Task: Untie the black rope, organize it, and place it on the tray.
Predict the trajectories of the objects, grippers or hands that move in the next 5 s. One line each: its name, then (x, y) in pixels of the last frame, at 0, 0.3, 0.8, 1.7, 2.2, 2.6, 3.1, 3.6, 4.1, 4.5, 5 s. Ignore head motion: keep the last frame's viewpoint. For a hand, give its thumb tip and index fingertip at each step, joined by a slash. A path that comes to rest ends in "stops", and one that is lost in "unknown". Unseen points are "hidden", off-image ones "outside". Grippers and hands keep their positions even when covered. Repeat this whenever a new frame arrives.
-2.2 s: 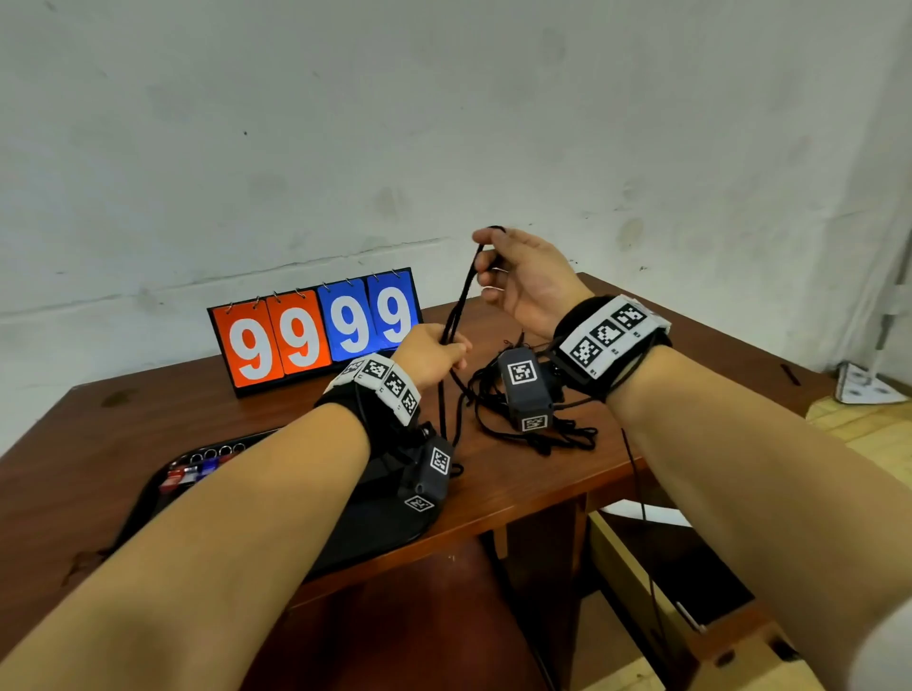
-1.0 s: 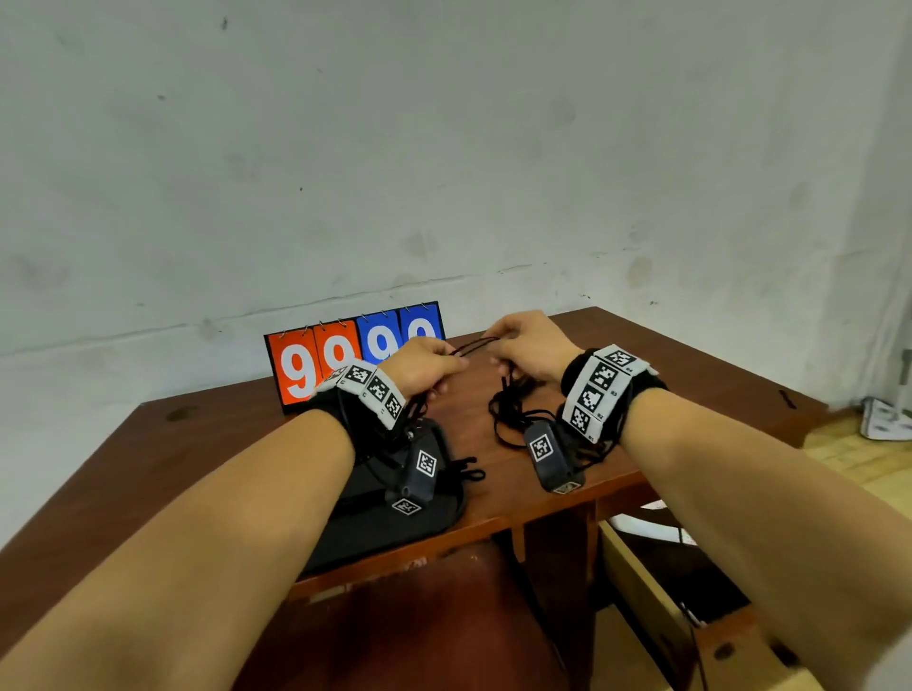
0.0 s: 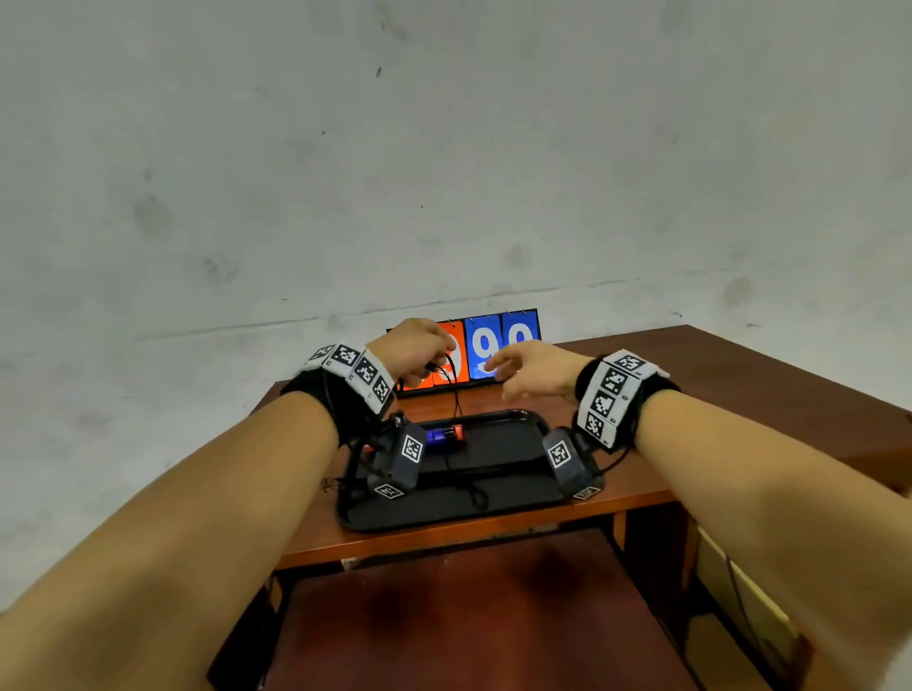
black rope: (456, 392) (442, 403) (420, 358) (420, 370) (428, 402) (420, 353) (414, 396) (438, 438) (448, 466) (450, 471) (452, 476)
left hand: (437, 350)/(451, 348) (431, 349)/(443, 334) (408, 353)/(410, 357) (398, 395)/(393, 390) (413, 371)/(407, 367) (396, 350)/(388, 350) (326, 402)/(328, 404) (328, 449)/(325, 449) (336, 472)/(334, 474) stops
right hand: (506, 401)/(486, 371) (429, 394)/(425, 332) (430, 361)/(428, 369) (437, 368)/(437, 382) (439, 391)/(443, 346) (430, 360)/(426, 373) (493, 383)/(495, 397) (545, 430)/(545, 437) (556, 446)/(561, 448) (560, 448)/(558, 449) (564, 447)/(566, 447)

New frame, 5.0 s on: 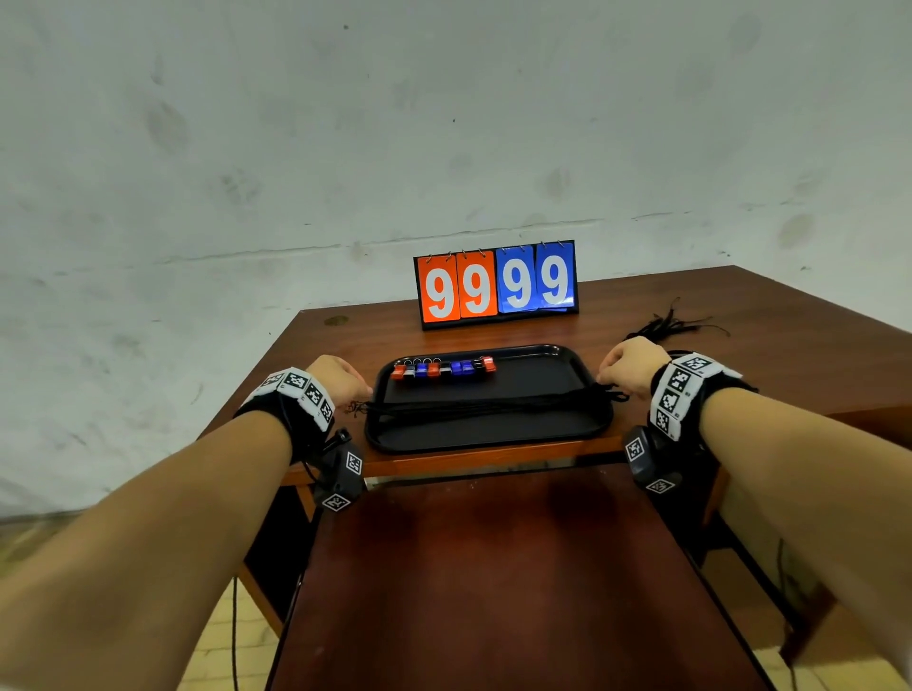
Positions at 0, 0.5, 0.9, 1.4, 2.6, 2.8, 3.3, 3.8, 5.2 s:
black rope: hidden hidden hidden hidden (666, 349) (664, 339) (665, 306) (661, 271) (470, 314)
left hand: (371, 393)/(366, 394) (485, 349)/(484, 347) (606, 328)/(615, 333) (640, 347)/(641, 347) (642, 332)/(649, 330) (640, 329)/(650, 309) (631, 329)/(630, 333) (644, 300)/(627, 279) (434, 324)/(444, 318)
right hand: (600, 381)/(602, 382) (677, 352)/(674, 349) (727, 344)/(719, 339) (690, 348)/(675, 338) (663, 334)/(660, 327) (661, 329)/(650, 318) (685, 309)/(678, 303) (677, 261)/(669, 252) (500, 319)/(498, 319)

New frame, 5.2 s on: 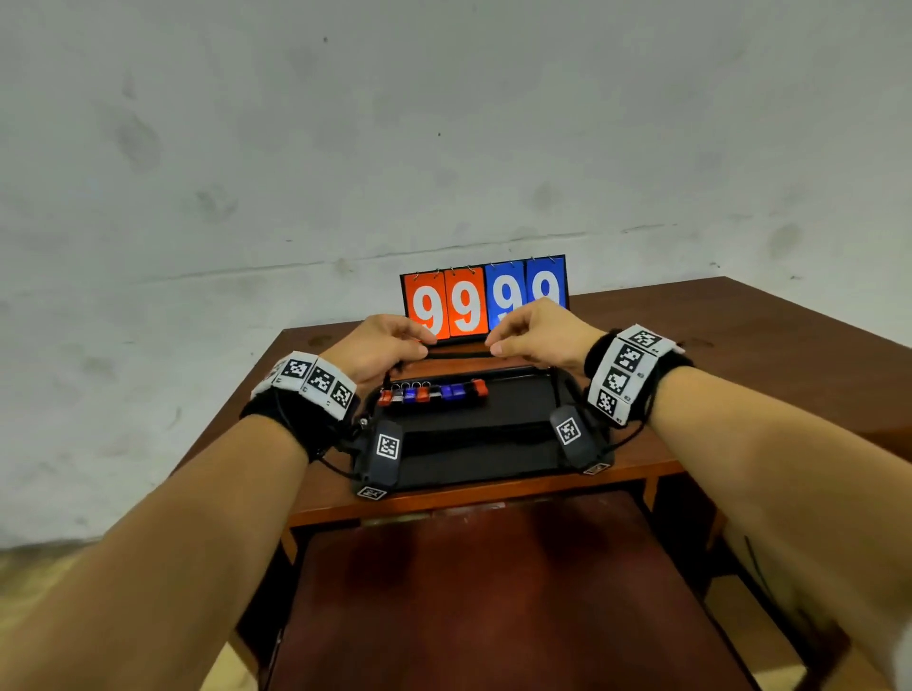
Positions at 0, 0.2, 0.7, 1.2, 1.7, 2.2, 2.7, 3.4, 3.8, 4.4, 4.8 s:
black rope: (460, 341) (454, 368) (469, 397) (478, 420) (481, 429) (485, 430) hidden hidden hidden hidden hidden
black rope: hidden hidden hidden hidden hidden hidden hidden hidden (665, 381) (655, 291) (630, 286)
left hand: (423, 352)/(433, 345) (391, 365)/(398, 360) (375, 402)/(371, 408) (371, 425)/(373, 425) (376, 438)/(381, 435) (382, 442)/(383, 437) (467, 379)/(468, 377) (630, 370)/(633, 377) (628, 368)/(633, 371) (631, 324)/(623, 303) (619, 303)/(623, 311)
right hand: (493, 346)/(491, 346) (514, 359)/(510, 363) (559, 380)/(560, 386) (582, 399)/(582, 401) (589, 412)/(589, 413) (591, 414)/(591, 412) (604, 381)/(600, 378) (657, 390)/(675, 379) (676, 382)/(681, 381) (672, 296)/(658, 297) (644, 283)/(643, 293)

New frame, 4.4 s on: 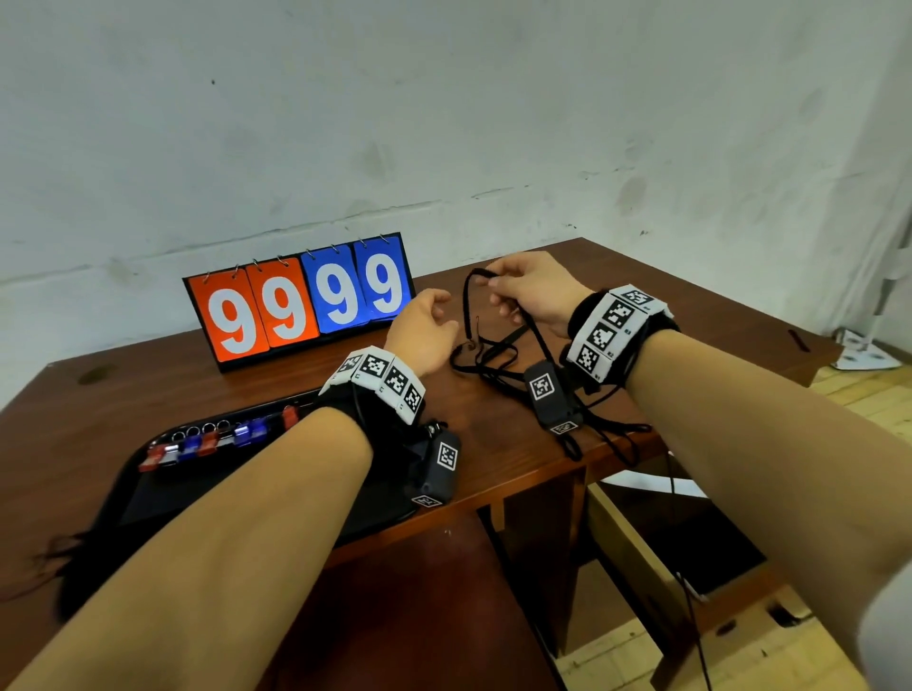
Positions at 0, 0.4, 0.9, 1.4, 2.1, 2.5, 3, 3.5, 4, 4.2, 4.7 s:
black rope: (475, 278) (436, 278) (321, 347) (217, 442) (254, 458) (268, 482) (269, 489) hidden hidden hidden hidden
left hand: (454, 319)/(447, 292) (428, 300)/(436, 309) (289, 348)/(313, 350) (108, 454)/(124, 450) (106, 501)/(110, 498) (120, 514)/(125, 509) (128, 525)/(130, 517) (219, 450)/(220, 439) (442, 383)/(441, 368) (479, 373)/(478, 360) (489, 366)/(493, 358)
right hand: (493, 282)/(479, 284) (449, 274)/(451, 285) (337, 342)/(334, 346) (297, 409)/(297, 409) (381, 415)/(377, 415) (392, 431)/(388, 434) (393, 445)/(386, 441) (370, 417)/(368, 403) (534, 372)/(530, 361) (551, 388)/(553, 376) (540, 392)/(548, 385)

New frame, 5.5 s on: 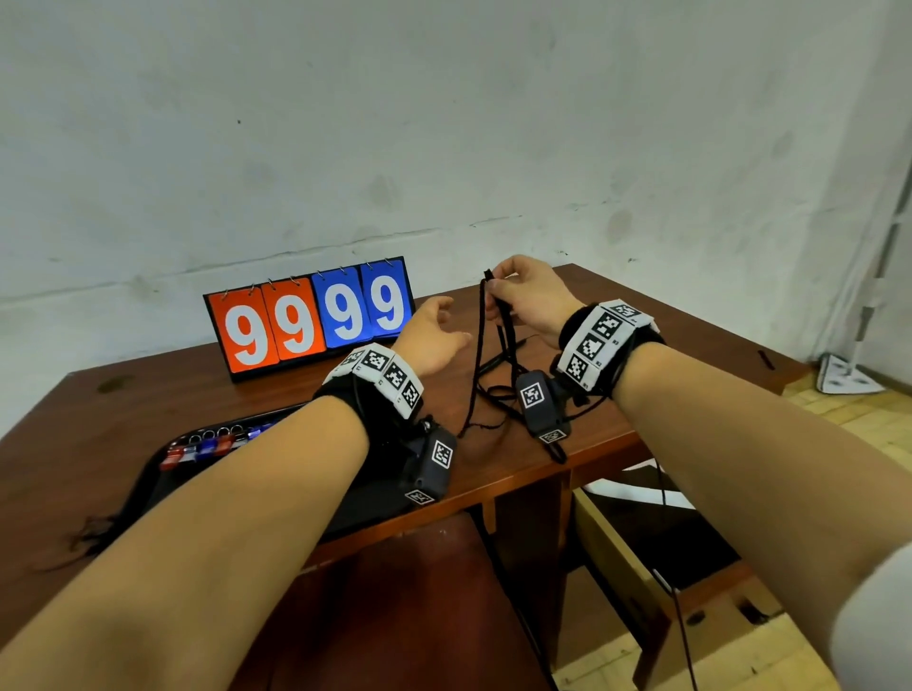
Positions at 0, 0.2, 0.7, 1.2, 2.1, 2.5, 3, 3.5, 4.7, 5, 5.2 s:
black rope: (484, 313) (482, 319) (489, 323) (503, 359) (426, 306) (329, 320) (214, 407) (256, 458) (280, 486) hidden hidden
left hand: (469, 335)/(450, 300) (485, 346)/(472, 300) (502, 408)/(489, 407) (474, 363)/(480, 380) (385, 282)/(405, 272) (315, 304)/(330, 299) (129, 416)/(140, 421) (141, 476)/(139, 487) (153, 526)/(158, 518) (227, 461)/(229, 462) (322, 417)/(328, 419)
right hand: (492, 283)/(492, 280) (478, 289)/(475, 284) (497, 284)/(496, 280) (536, 352)/(532, 323) (439, 330)/(437, 322) (330, 318)/(336, 345) (278, 377)/(299, 398) (358, 429)/(359, 438) (393, 458)/(394, 449) (409, 420)/(412, 421) (462, 390)/(462, 379)

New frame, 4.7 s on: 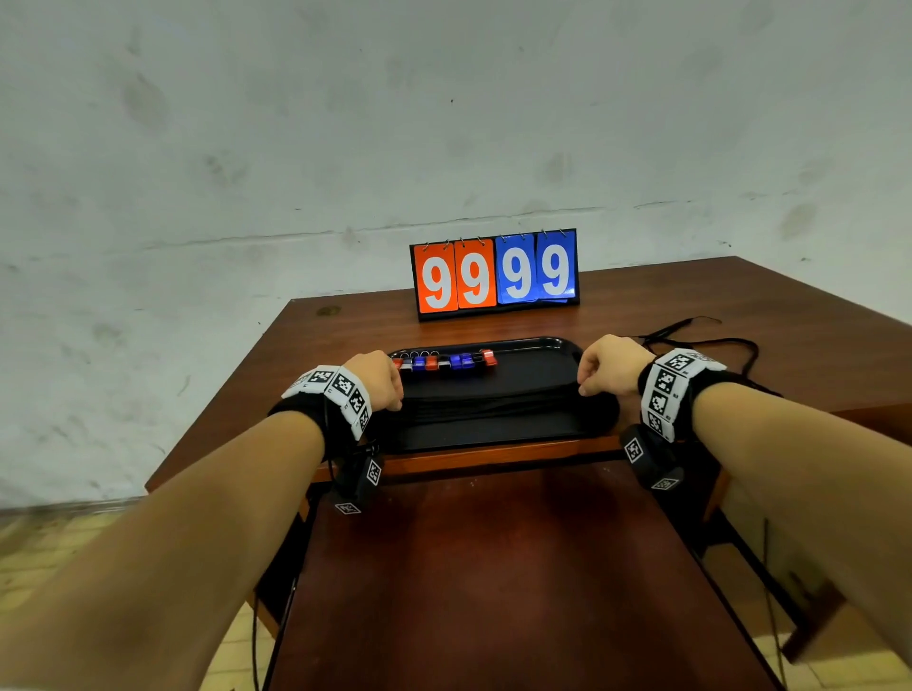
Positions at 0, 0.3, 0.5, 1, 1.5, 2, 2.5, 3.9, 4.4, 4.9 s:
black rope: hidden hidden hidden (696, 354) (714, 302) (685, 265) (689, 314) (549, 268) (459, 323) (475, 366)
left hand: (399, 405)/(400, 401) (457, 366)/(458, 368) (533, 346)/(536, 349) (649, 340)/(654, 343) (646, 329)/(648, 312) (676, 328)/(675, 329) (678, 302)/(675, 312) (531, 260)/(539, 249) (397, 323)/(398, 320) (382, 370)/(385, 373)
right hand: (581, 392)/(583, 386) (604, 362)/(604, 363) (655, 343)/(654, 335) (708, 359)/(703, 349) (709, 277)/(708, 282) (719, 229)/(729, 233) (705, 325)/(688, 266) (559, 274)/(561, 289) (520, 317)/(521, 330) (566, 358)/(567, 368)

